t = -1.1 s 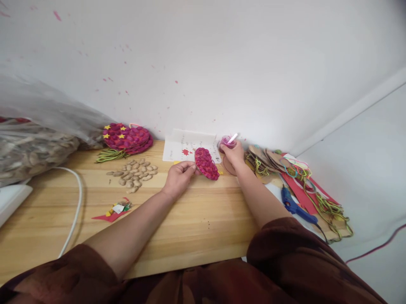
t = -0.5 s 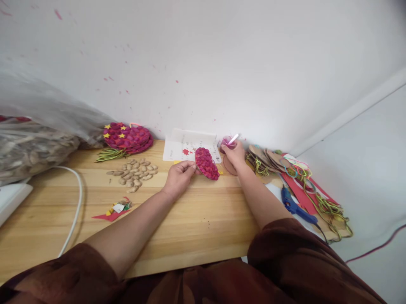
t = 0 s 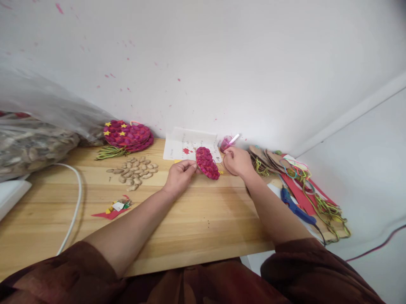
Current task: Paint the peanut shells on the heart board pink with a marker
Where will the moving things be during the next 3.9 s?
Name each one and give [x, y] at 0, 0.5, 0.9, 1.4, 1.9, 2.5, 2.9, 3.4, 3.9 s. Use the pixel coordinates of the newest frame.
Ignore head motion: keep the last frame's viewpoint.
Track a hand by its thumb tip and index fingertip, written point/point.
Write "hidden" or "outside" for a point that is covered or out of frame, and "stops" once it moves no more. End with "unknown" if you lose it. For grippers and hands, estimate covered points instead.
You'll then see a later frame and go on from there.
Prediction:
pink peanut-shell heart board: [207, 163] [206, 163] [207, 163] [206, 163] [202, 156] [200, 151] [200, 151] [203, 156] [203, 157]
left hand: [199, 165]/[199, 170] [199, 165]/[199, 171] [198, 164]/[200, 170] [199, 164]/[200, 170] [193, 159]/[194, 164] [191, 158]/[188, 161] [193, 158]/[189, 161] [193, 159]/[192, 162] [195, 159]/[193, 163]
right hand: [227, 153]/[224, 153] [220, 156]/[217, 155] [220, 153]/[219, 154] [227, 156]/[224, 159] [228, 159]/[224, 160] [227, 160]/[222, 160] [229, 159]/[225, 161] [223, 151]/[238, 140] [223, 147]/[238, 138]

